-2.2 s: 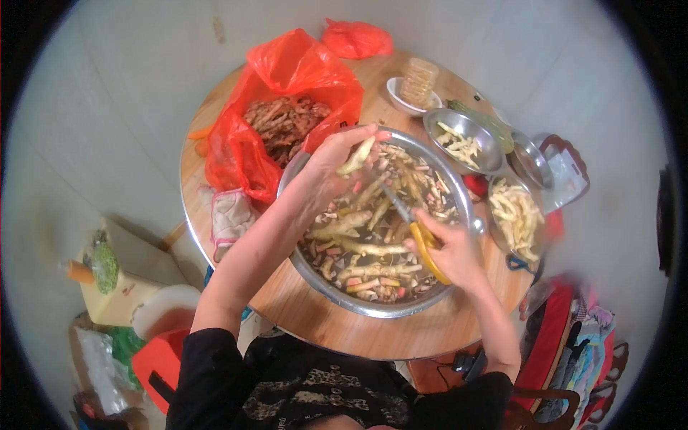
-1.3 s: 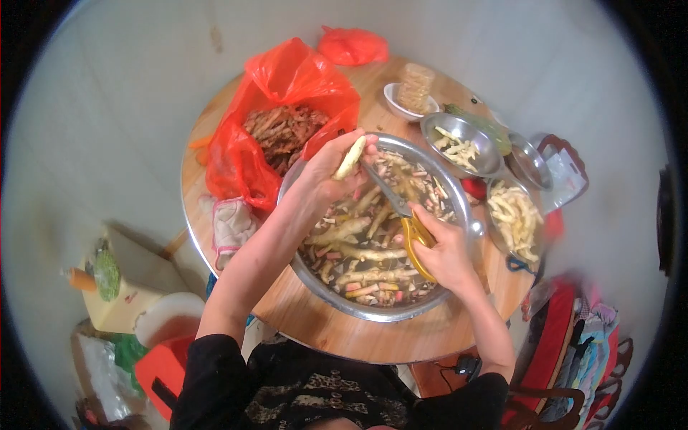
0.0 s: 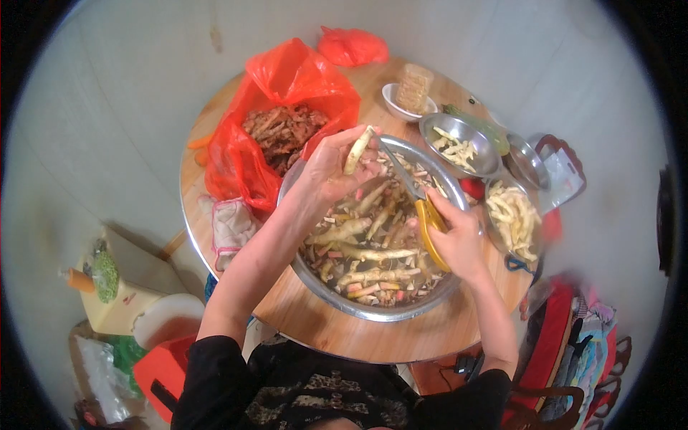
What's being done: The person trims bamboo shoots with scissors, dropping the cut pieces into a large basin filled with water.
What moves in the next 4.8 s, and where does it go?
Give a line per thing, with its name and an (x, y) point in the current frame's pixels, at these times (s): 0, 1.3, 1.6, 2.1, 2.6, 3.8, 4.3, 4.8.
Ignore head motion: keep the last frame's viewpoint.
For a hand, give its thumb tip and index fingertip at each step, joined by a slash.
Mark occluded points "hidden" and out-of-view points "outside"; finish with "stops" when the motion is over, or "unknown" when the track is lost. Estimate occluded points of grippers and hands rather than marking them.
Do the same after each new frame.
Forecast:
yellow-handled scissors: (420, 200) (417, 210) (412, 202) (412, 212) (414, 211) (452, 200) (458, 217) (453, 205)
left hand: (362, 126)/(376, 132) (358, 128)/(369, 133) (361, 130)/(373, 136) (365, 134)/(373, 143) (337, 109)/(385, 134) (386, 193)/(379, 176) (390, 191)/(379, 174) (386, 190)/(380, 181)
right hand: (422, 225)/(423, 191) (417, 235)/(420, 197) (417, 227)/(417, 190) (419, 233)/(421, 198) (413, 235)/(420, 202) (439, 218)/(452, 191) (444, 236)/(456, 211) (443, 221)/(448, 201)

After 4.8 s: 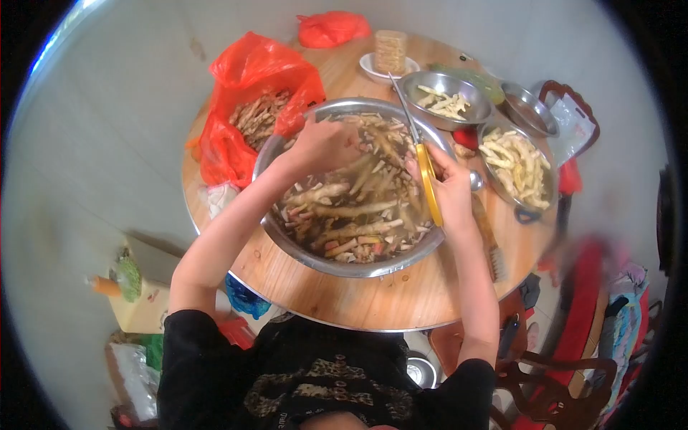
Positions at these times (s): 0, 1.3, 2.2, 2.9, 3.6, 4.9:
yellow-handled scissors: (419, 146) (444, 141) (442, 143) (423, 122) (410, 87) (422, 76)
long bamboo shoot: hidden hidden (350, 131) (344, 125) (367, 155) (373, 144)
left hand: (353, 146)/(348, 140) (416, 69)/(412, 79) (359, 87)/(357, 97) (359, 77)/(372, 92) (394, 111)/(397, 121) (373, 129)/(385, 128)
right hand: (409, 164)/(416, 144) (430, 154)/(429, 146) (432, 155)/(430, 146) (406, 141)/(415, 129) (398, 105)/(403, 90) (403, 97)/(418, 73)

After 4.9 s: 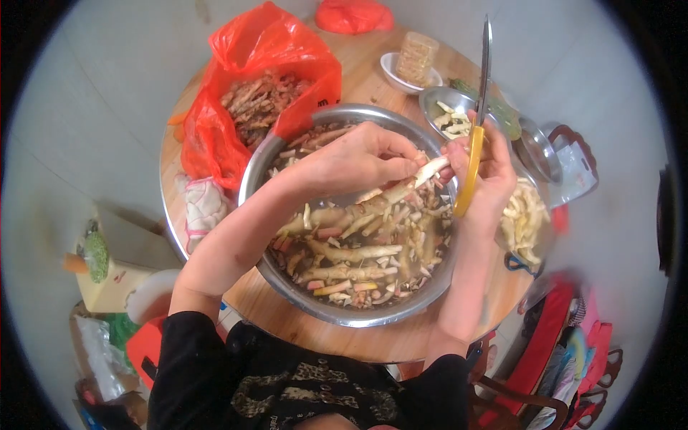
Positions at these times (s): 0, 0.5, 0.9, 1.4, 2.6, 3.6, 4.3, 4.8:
yellow-handled scissors: (478, 125) (478, 124) (486, 125) (504, 130) (522, 135) (468, 134) (463, 138) (455, 141)
long bamboo shoot: (400, 188) (403, 191) (401, 184) (421, 164) (427, 155) (404, 204) (394, 196) (384, 201)
left hand: (405, 171)/(416, 170) (405, 182)/(419, 176) (396, 171)/(404, 164) (418, 178)/(422, 159) (413, 171)/(415, 161) (423, 174)/(422, 171) (423, 172)/(425, 181) (419, 170)/(422, 181)
right hand: (451, 144)/(472, 116) (452, 144)/(472, 116) (457, 141)/(480, 116) (481, 136)/(494, 127) (501, 139)/(514, 124) (440, 150)/(459, 130) (435, 156)/(456, 127) (430, 160)/(454, 126)

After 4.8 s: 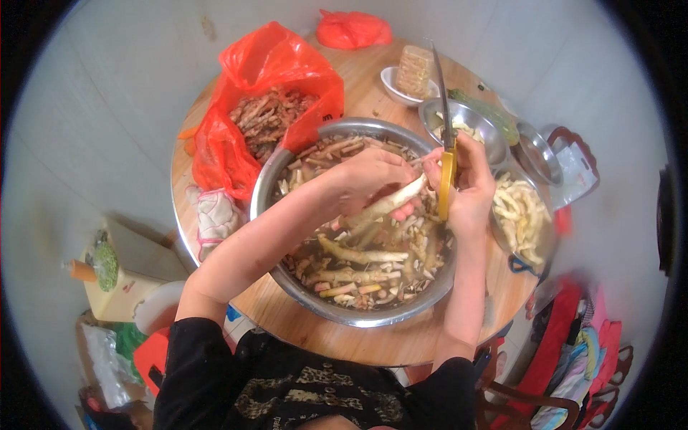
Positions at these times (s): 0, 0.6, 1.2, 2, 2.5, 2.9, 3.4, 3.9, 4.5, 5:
yellow-handled scissors: (448, 146) (450, 138) (441, 142) (445, 145) (438, 146) (448, 142) (470, 142) (477, 143) (483, 144) (486, 147)
long bamboo shoot: (385, 205) (393, 186) (394, 178) (388, 173) (398, 180) (398, 180) (401, 201) (402, 201) (406, 188) (407, 200)
left hand: (416, 175)/(420, 186) (414, 175)/(413, 157) (416, 160)/(428, 146) (403, 134)/(423, 142) (415, 150)/(431, 152) (416, 147)/(429, 152) (428, 169)/(425, 180) (423, 178)/(422, 186) (410, 156)/(410, 145) (390, 150)/(392, 145)
right hand: (425, 165)/(446, 133) (432, 156)/(447, 134) (431, 165)/(445, 131) (421, 170)/(442, 138) (419, 173)/(436, 141) (437, 164)/(454, 139) (448, 159)/(466, 139) (454, 161)/(473, 136) (459, 154)/(477, 142) (459, 154)/(474, 145)

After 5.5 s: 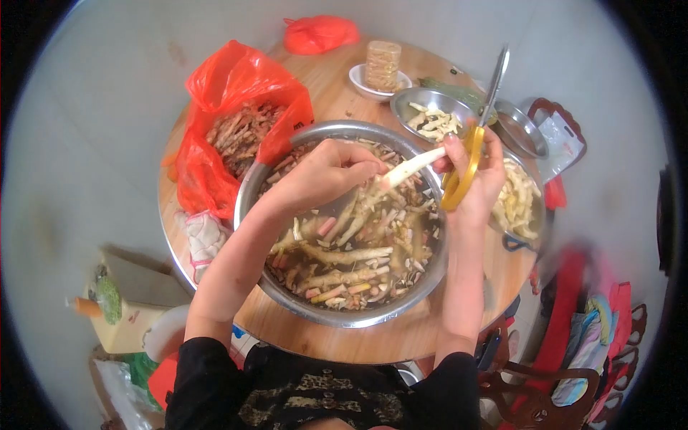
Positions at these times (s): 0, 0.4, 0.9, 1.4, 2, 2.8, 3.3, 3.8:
yellow-handled scissors: (479, 127) (492, 128) (494, 130) (496, 127) (486, 128) (478, 130) (473, 129) (456, 130)
long bamboo shoot: (391, 178) (403, 202) (402, 203) (399, 183) (406, 161) (402, 166) (401, 171) (399, 184)
left hand: (373, 171)/(378, 170) (384, 201)/(384, 211) (380, 204)/(385, 207) (341, 188)/(355, 173) (383, 175)/(384, 169) (374, 177)/(353, 168) (384, 193)/(385, 176) (379, 196)/(382, 187)
right hand: (450, 137)/(468, 123) (449, 149)/(471, 117) (449, 146)/(474, 119) (458, 139)/(481, 124) (457, 135)/(478, 125) (457, 135)/(473, 131) (453, 133)/(465, 131) (433, 142)/(450, 130)

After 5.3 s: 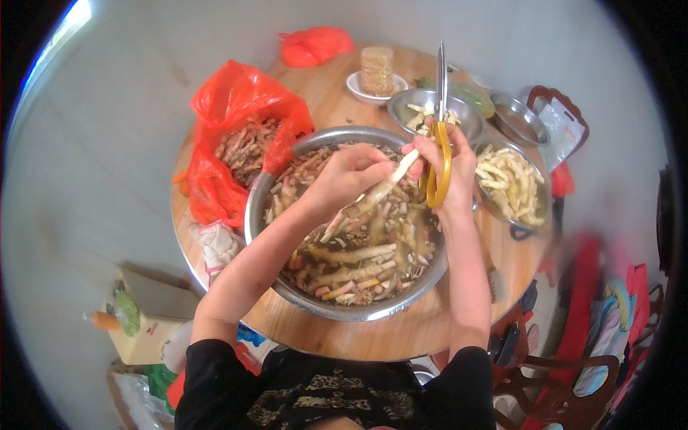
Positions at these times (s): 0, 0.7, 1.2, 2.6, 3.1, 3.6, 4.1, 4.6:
yellow-handled scissors: (441, 123) (442, 208) (433, 208) (391, 212) (381, 220) (392, 213) (391, 212) (385, 212)
long bamboo shoot: (378, 191) (354, 178) (368, 193) (318, 147) (327, 145) (337, 145) (338, 137) (337, 132)
left hand: (386, 167)/(386, 168) (367, 171)/(371, 152) (382, 194)/(391, 179) (315, 119)/(336, 126) (328, 123)/(347, 118) (338, 130)/(358, 120) (333, 123)/(348, 124) (331, 118)/(343, 123)
right hand: (421, 137)/(426, 123) (431, 231)/(441, 207) (420, 228)/(433, 214) (385, 239)/(393, 198) (385, 246)/(379, 203) (392, 231)/(390, 190) (391, 236)/(387, 189) (389, 235)/(383, 193)

